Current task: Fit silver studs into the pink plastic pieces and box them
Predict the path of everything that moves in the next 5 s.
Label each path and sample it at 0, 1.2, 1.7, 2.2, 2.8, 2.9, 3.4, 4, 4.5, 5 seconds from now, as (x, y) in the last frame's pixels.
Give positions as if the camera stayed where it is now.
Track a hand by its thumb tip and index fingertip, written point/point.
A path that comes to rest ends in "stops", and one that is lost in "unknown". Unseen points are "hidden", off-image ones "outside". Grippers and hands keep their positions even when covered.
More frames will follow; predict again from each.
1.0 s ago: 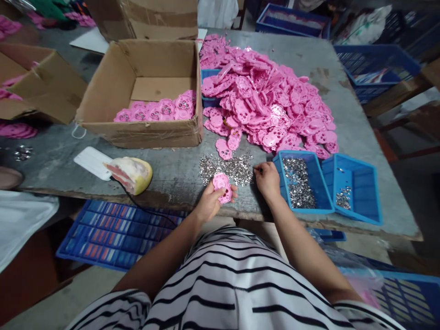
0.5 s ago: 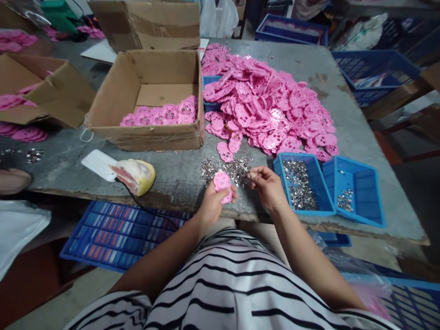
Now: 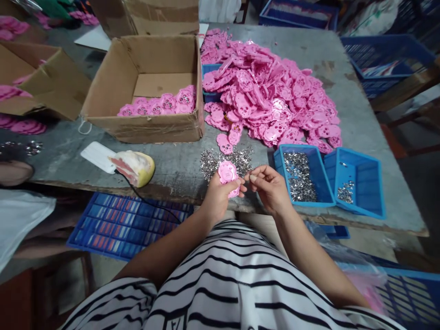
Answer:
pink plastic piece: (229, 177) (229, 169) (232, 167) (236, 168) (237, 168) (237, 168) (237, 169) (236, 167) (238, 176) (240, 185)
left hand: (245, 182)/(235, 174) (241, 176)/(230, 168) (229, 156)/(236, 151) (238, 167)/(243, 151) (238, 172)/(237, 147) (239, 172)/(236, 147) (240, 174)/(240, 151) (246, 175)/(234, 152) (245, 184)/(236, 167) (247, 187)/(241, 177)
right hand: (248, 176)/(253, 175) (242, 177)/(247, 181) (246, 170)/(248, 176) (242, 172)/(244, 179) (243, 172)/(246, 179) (242, 173)/(246, 179) (243, 173)/(245, 180) (252, 173)/(254, 173) (262, 186)/(264, 188) (301, 178)/(295, 178)

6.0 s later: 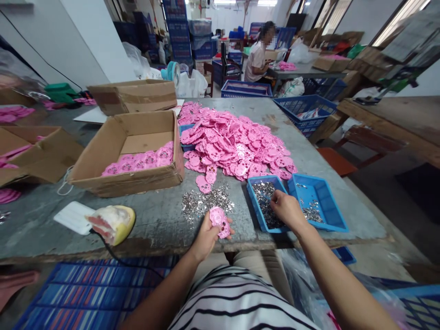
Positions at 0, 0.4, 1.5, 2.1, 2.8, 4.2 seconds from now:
pink plastic piece: (219, 221) (219, 222) (200, 211) (203, 188) (215, 184) (223, 213)
small silver stud: hidden hidden hidden (223, 190) (226, 189) (242, 221)
left hand: (225, 225)/(220, 213) (224, 227)/(220, 214) (201, 199)/(204, 199) (218, 192)/(206, 187) (223, 190)/(215, 182) (240, 220)/(226, 208)
right hand: (274, 200)/(270, 202) (273, 199)/(268, 200) (226, 196)/(226, 198) (220, 191)/(222, 187) (227, 188)/(227, 189) (242, 220)/(245, 225)

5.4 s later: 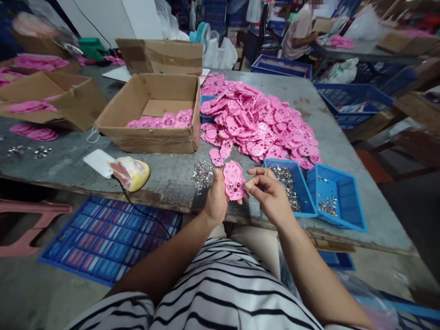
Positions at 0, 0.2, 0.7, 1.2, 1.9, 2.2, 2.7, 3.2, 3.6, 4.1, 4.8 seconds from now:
pink plastic piece: (234, 181) (236, 180) (237, 181) (237, 186) (243, 187) (240, 192) (239, 196) (240, 195) (242, 194) (243, 194) (242, 188)
left hand: (216, 162)/(243, 168) (217, 163)/(242, 166) (220, 163)/(245, 167) (228, 166)/(246, 171) (256, 189)/(247, 179) (252, 197)/(245, 184) (250, 200)/(242, 189) (250, 198)/(241, 187) (252, 197)/(244, 187) (252, 197)/(244, 186) (261, 192)/(242, 181)
right hand: (246, 182)/(248, 192) (243, 184)/(246, 193) (243, 184)/(246, 194) (242, 186)/(245, 194) (268, 180)/(268, 182) (294, 189)/(286, 186) (290, 191)/(280, 188) (290, 189)/(280, 185) (293, 189)/(283, 184) (290, 181)/(284, 183) (255, 189)/(258, 193)

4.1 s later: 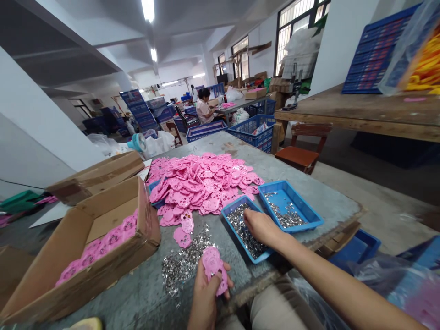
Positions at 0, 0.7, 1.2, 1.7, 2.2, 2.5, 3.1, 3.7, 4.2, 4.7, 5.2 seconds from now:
pink plastic piece: (214, 269) (205, 266) (202, 265) (201, 270) (183, 266) (182, 267) (186, 263) (192, 269) (192, 270) (205, 270) (200, 273)
small silver stud: hidden (217, 254) (216, 259) (216, 264) (199, 263) (196, 267) hidden hidden hidden hidden hidden
left hand: (222, 267)/(213, 255) (219, 261)/(206, 254) (218, 259)/(201, 256) (218, 260)/(200, 255) (152, 284)/(184, 243) (150, 289)/(181, 243) (154, 285)/(186, 242) (170, 274)/(196, 254) (173, 274)/(197, 257) (217, 265)/(209, 258) (213, 269)/(206, 261)
right hand: (246, 218)/(245, 223) (220, 254)/(223, 258) (218, 261)/(221, 264) (219, 261)/(221, 264) (197, 264)/(205, 269) (194, 265)/(200, 273) (199, 258)/(206, 259) unknown

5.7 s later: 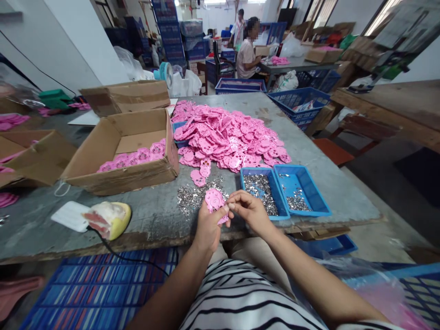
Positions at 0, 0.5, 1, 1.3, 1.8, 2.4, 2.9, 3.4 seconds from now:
pink plastic piece: (216, 204) (217, 204) (215, 201) (214, 201) (217, 203) (220, 206) (223, 211) (223, 214)
left hand: (232, 205)/(220, 200) (232, 206)/(221, 200) (230, 206)/(217, 198) (228, 205)/(216, 198) (215, 195)/(219, 192) (215, 196)/(221, 187) (217, 198)/(226, 191) (228, 216)/(226, 198)

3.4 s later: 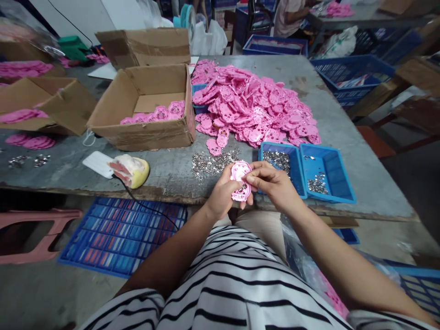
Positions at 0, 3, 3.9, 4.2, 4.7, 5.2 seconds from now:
pink plastic piece: (223, 138) (223, 138) (223, 138) (226, 135) (231, 193) (220, 176)
left hand: (246, 182)/(244, 167) (179, 92)/(174, 89) (223, 136)/(220, 138) (224, 133)/(223, 135) (232, 182)/(232, 180) (222, 171)/(226, 171)

